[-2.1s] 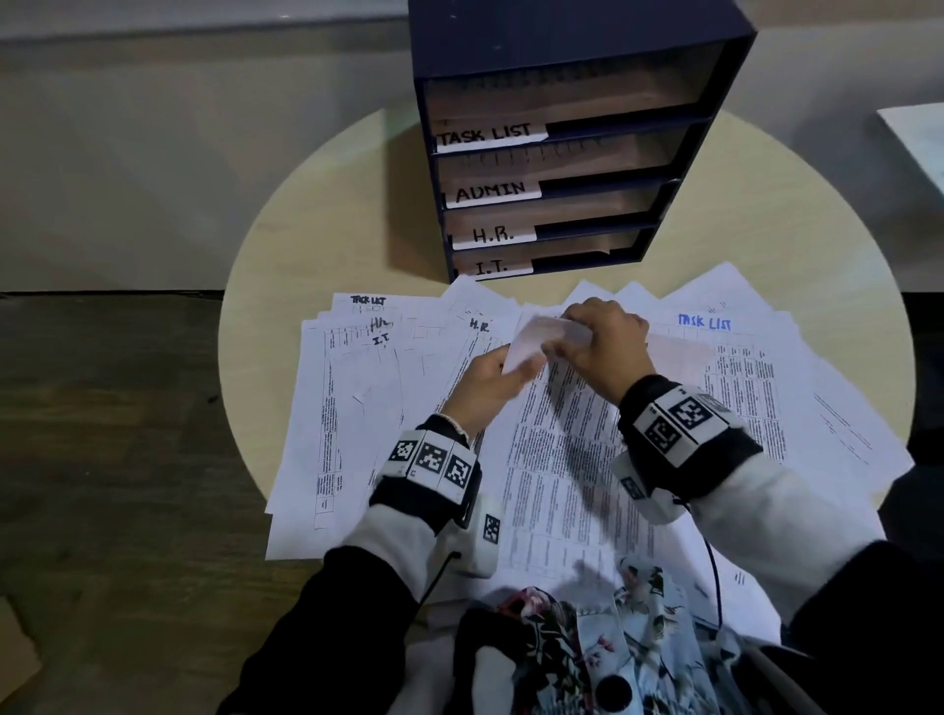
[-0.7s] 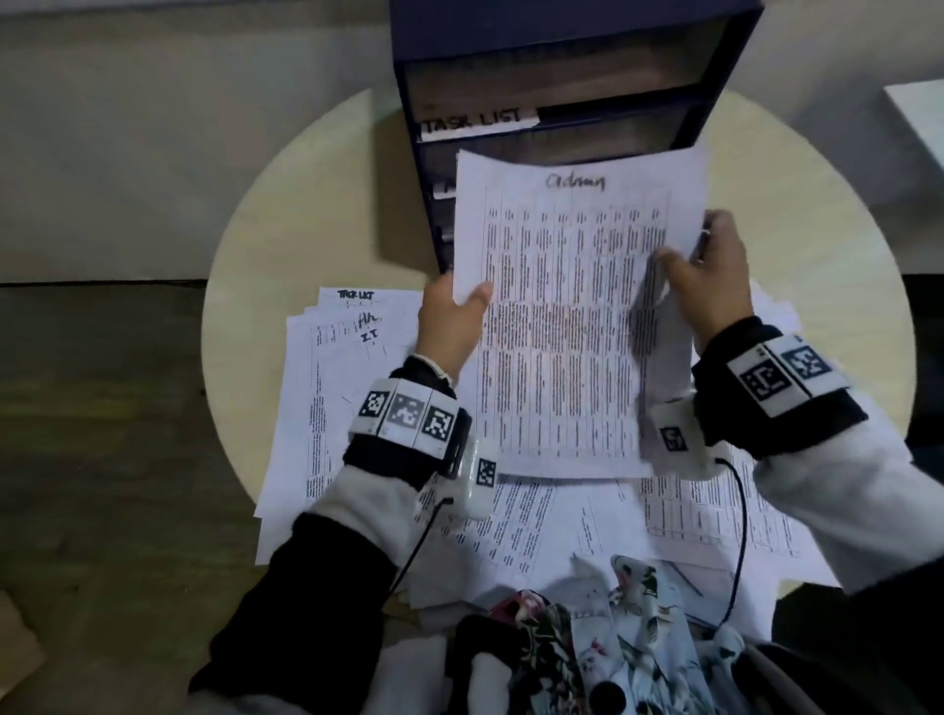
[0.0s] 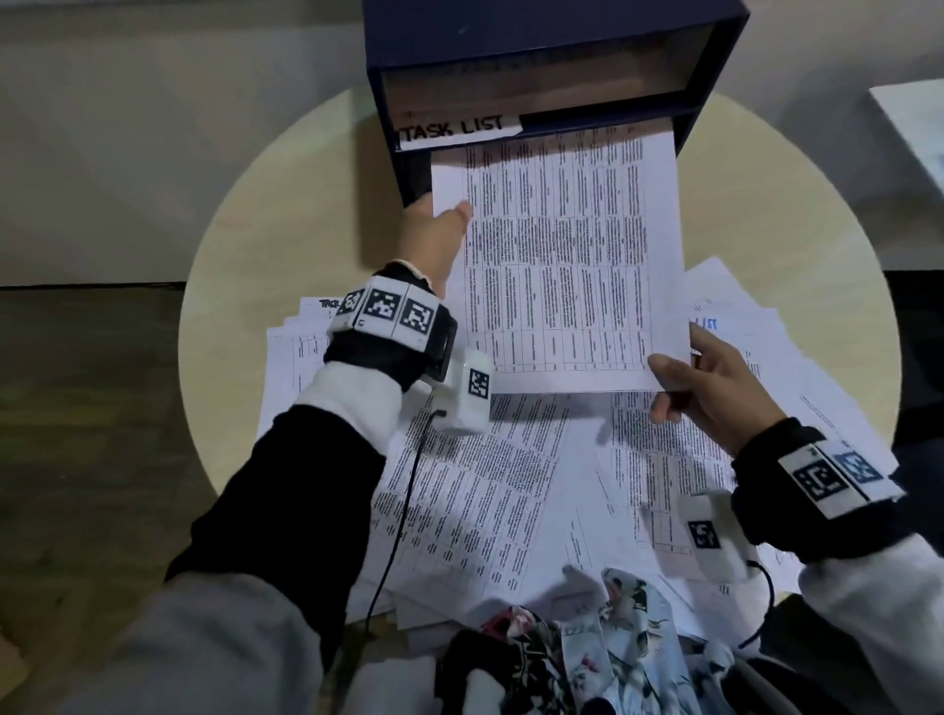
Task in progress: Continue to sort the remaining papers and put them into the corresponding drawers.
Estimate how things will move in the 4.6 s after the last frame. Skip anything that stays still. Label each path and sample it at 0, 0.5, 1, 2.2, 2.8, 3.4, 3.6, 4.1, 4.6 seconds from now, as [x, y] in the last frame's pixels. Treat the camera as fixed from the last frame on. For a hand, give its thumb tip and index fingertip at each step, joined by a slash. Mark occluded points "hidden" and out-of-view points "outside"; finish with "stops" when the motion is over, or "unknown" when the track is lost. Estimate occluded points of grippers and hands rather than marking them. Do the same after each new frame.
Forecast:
printed papers marked Admin: [563, 243] [531, 173] [538, 152] hidden hidden hidden hidden hidden hidden
bundle of papers marked Admin: hidden hidden hidden hidden hidden [465, 383] [465, 391] [460, 380] [488, 390]
printed sheet marked H.R.: [487, 486] [487, 486] [487, 486] [487, 486] [482, 474] [474, 515] [481, 515] [480, 496] [492, 501]
left hand: [464, 199]/[431, 192] [446, 227]/[448, 224] [475, 208]/[462, 174] [435, 346]/[425, 333] [480, 365]/[484, 350] [422, 374]/[400, 346] [415, 380]/[406, 357] [434, 341]/[439, 343] [423, 375]/[423, 362]
right hand: [649, 355]/[640, 330] [622, 198]/[611, 183] [607, 163]/[615, 153] [504, 414]/[509, 376] [510, 421]/[527, 330] [520, 413]/[508, 407] [511, 422]/[508, 426] [510, 406]/[505, 394] [538, 460]/[512, 438]

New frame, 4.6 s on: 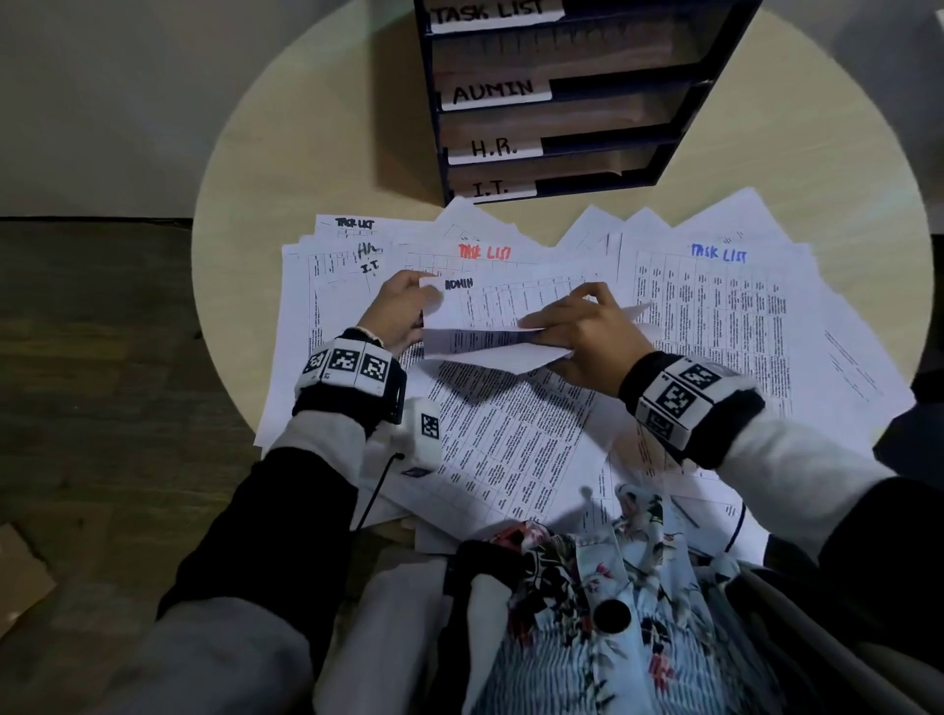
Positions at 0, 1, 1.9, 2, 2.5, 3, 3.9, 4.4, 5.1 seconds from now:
bundle of papers marked Admin: [509, 313] [488, 208] [578, 29] [582, 18] [592, 153] [625, 188] [624, 113] [595, 54] hidden
printed sheet marked H.R.: [509, 420] [525, 367] [545, 374] stops
left hand: [443, 295]/[443, 283] [437, 144]/[420, 133] outside outside [492, 41]/[458, 36] [507, 178]/[502, 174] [530, 132]/[525, 128] [480, 104]/[494, 95] [510, 137]/[488, 88]
right hand: [556, 384]/[531, 361] [605, 260]/[585, 243] [680, 23]/outside outside [700, 90]/[735, 59] [719, 162]/[730, 151] [714, 181]/[715, 167] [663, 68]/[655, 47] [633, 76]/[636, 82]

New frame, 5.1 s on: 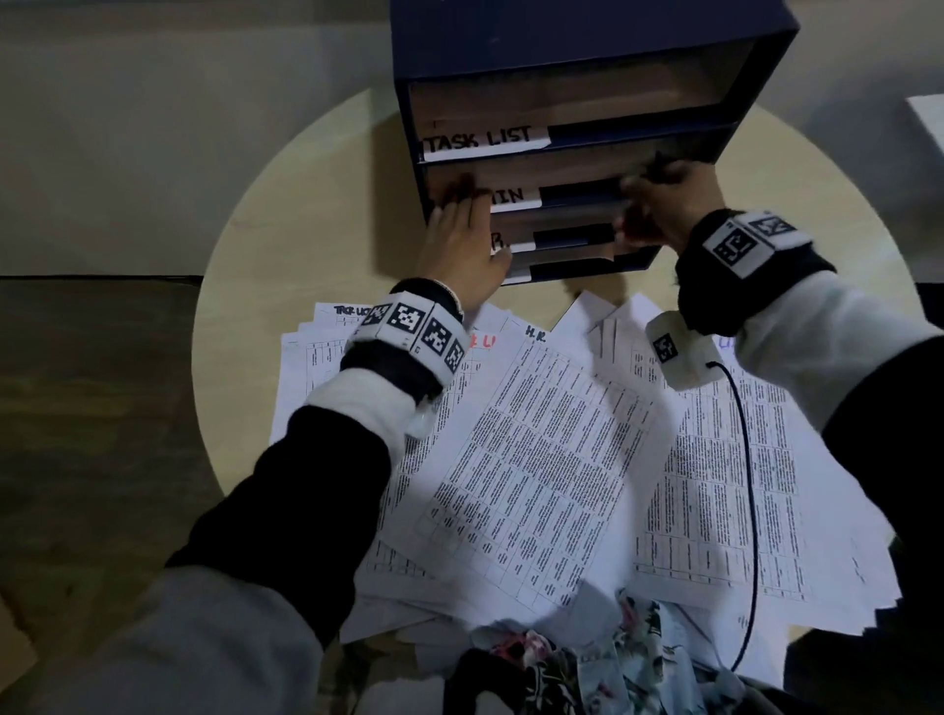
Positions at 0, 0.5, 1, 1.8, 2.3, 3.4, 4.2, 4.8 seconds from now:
printed sheet marked H.R.: [538, 475] [538, 475] [553, 505] [564, 376] [567, 309] [559, 221] hidden hidden
papers marked Task List in blue: [720, 472] [720, 472] [720, 472] [720, 472] [720, 472] [720, 472] [720, 472] [830, 504]
left hand: [504, 240]/[482, 193] [506, 372]/[475, 352] [492, 381]/[501, 375] [481, 314]/[476, 302] [470, 253]/[447, 261] [515, 255]/[491, 235] [590, 377]/[573, 350] [631, 347]/[622, 361]
right hand: [621, 183]/[623, 191] [600, 361]/[611, 325] [597, 405]/[601, 408] [656, 281]/[682, 294] [650, 390]/[641, 378] [610, 233]/[622, 224] [648, 393]/[670, 326] [641, 391]/[673, 320]

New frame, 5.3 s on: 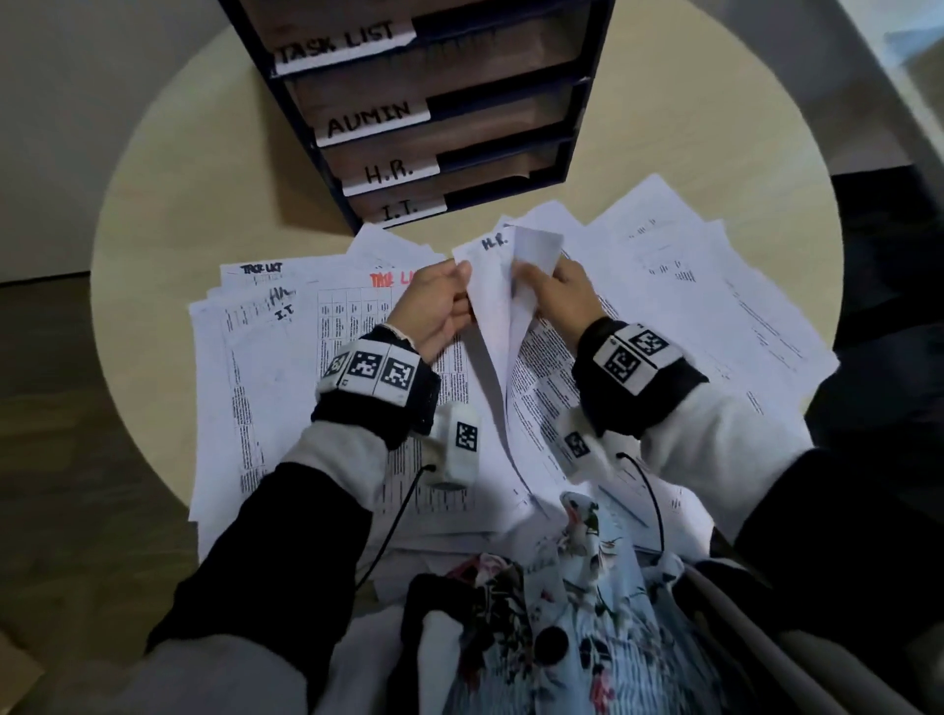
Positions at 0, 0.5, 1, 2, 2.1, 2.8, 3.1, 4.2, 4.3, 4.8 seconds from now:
papers marked Task List in blue: [553, 376] [561, 378] [527, 365] [433, 174] [420, 134] outside outside hidden hidden hidden
printed sheet marked H.R.: [494, 302] [490, 353] [539, 379] [539, 379] [539, 379] [539, 379] [539, 379] [530, 367] [538, 369] [528, 409]
left hand: [464, 267]/[487, 271] [416, 312]/[423, 257] [465, 331]/[473, 299] [323, 106]/[331, 124] [304, 77]/[328, 94] [326, 104]/[306, 70] [373, 79]/[337, 43] [431, 320]/[430, 302] [437, 320]/[437, 294] [435, 329]/[436, 336]
right hand: [511, 257]/[512, 278] [578, 311]/[579, 307] [537, 247]/[498, 273] [587, 207]/[578, 189] [590, 226]/[581, 212] outside outside [508, 316]/[504, 311] [510, 321]/[506, 308] [513, 298]/[500, 245]

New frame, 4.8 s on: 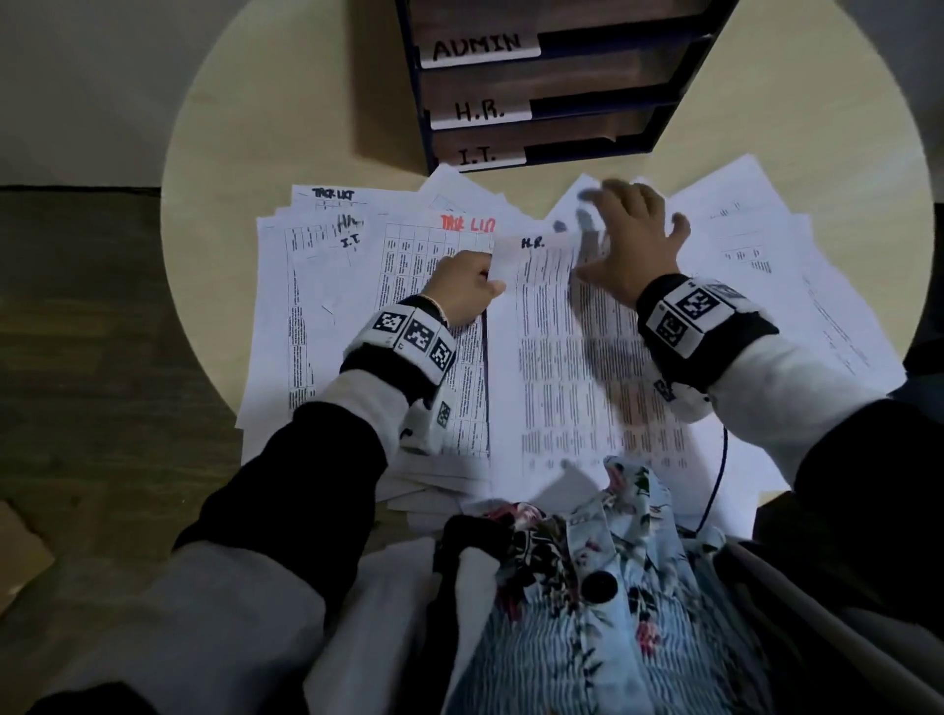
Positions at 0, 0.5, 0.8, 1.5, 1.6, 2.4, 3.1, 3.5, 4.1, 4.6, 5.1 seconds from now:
papers marked Task List in red: [450, 354] [443, 338] [440, 338] [438, 349] [438, 349] [448, 358] [459, 383] [467, 382] [467, 345] [468, 298] outside
printed sheet marked H.R.: [590, 369] [586, 376] [581, 382] [581, 382] [581, 382] [581, 382] [586, 386] [590, 393] [600, 383] [617, 350] [617, 350]
left hand: [501, 279]/[498, 288] [417, 252]/[352, 221] [398, 234]/[378, 196] [437, 244]/[440, 205] [436, 249]/[442, 207] [449, 238]/[455, 247] [468, 257]/[473, 257] [459, 252]/[452, 239] [440, 248]/[442, 239] [408, 168]/[411, 157] outside
right hand: [585, 260]/[581, 204] [581, 284]/[565, 244] [578, 292]/[551, 251] [540, 315]/[546, 256] [539, 313]/[546, 254] [528, 276]/[541, 197] [558, 281]/[541, 261] [558, 310]/[534, 294] [578, 262]/[560, 238] [573, 241]/[599, 210] [616, 79]/[622, 50]

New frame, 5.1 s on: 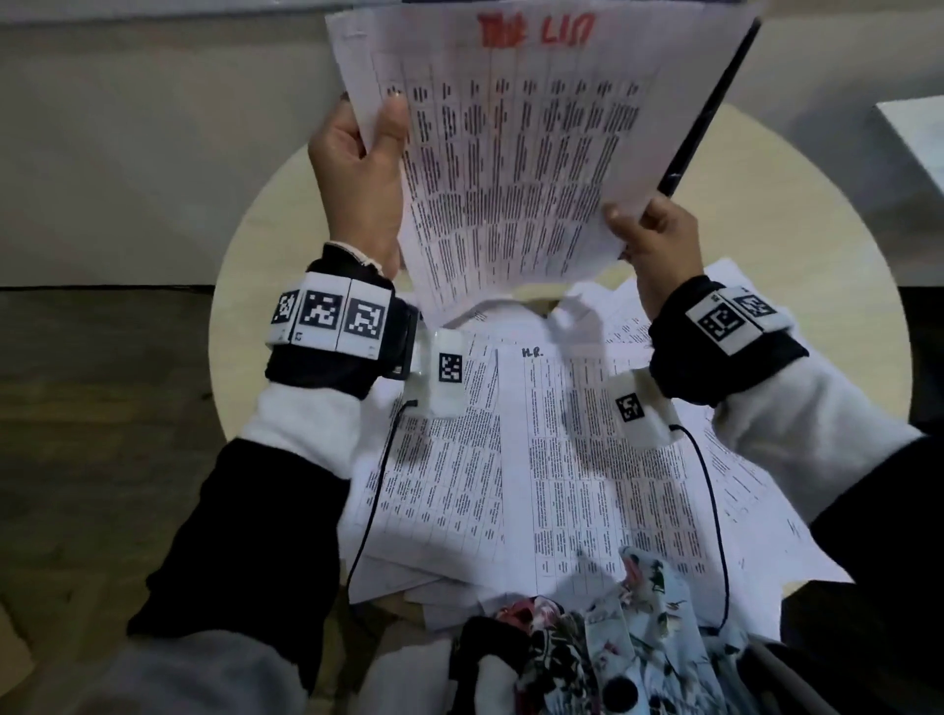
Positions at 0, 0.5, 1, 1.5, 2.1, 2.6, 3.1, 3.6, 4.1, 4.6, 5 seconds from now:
papers marked Task List in red: [516, 162] [588, 287] [594, 275] [563, 206] [565, 101] [550, 89] hidden hidden hidden hidden hidden
printed sheet marked H.R.: [605, 464] [605, 464] [605, 464] [605, 464] [605, 464] [605, 464] [605, 464] [605, 464] [592, 494] stops
printed sheet marked H.R.: [450, 457] [450, 457] [450, 457] [450, 457] [450, 457] [450, 457] [450, 457] [450, 457] [461, 439] [466, 438] [519, 406]
left hand: [409, 100]/[414, 96] [508, 284]/[508, 274] [509, 231]/[520, 214] [462, 157]/[476, 156] [474, 150]/[474, 146] [511, 133]/[482, 127] [516, 248]/[506, 208] [499, 383]/[497, 375] [433, 360]/[386, 318] [433, 329]/[438, 329] [502, 323]/[513, 347]
right hand: [601, 212]/[604, 193] [687, 284]/[684, 293] [690, 287]/[684, 291] [671, 262]/[662, 244] [659, 104]/[664, 78] [638, 88]/[644, 91] [635, 207]/[625, 184] [567, 407]/[563, 342] [579, 400]/[583, 382] [571, 370]/[575, 371] [572, 375]/[567, 360]

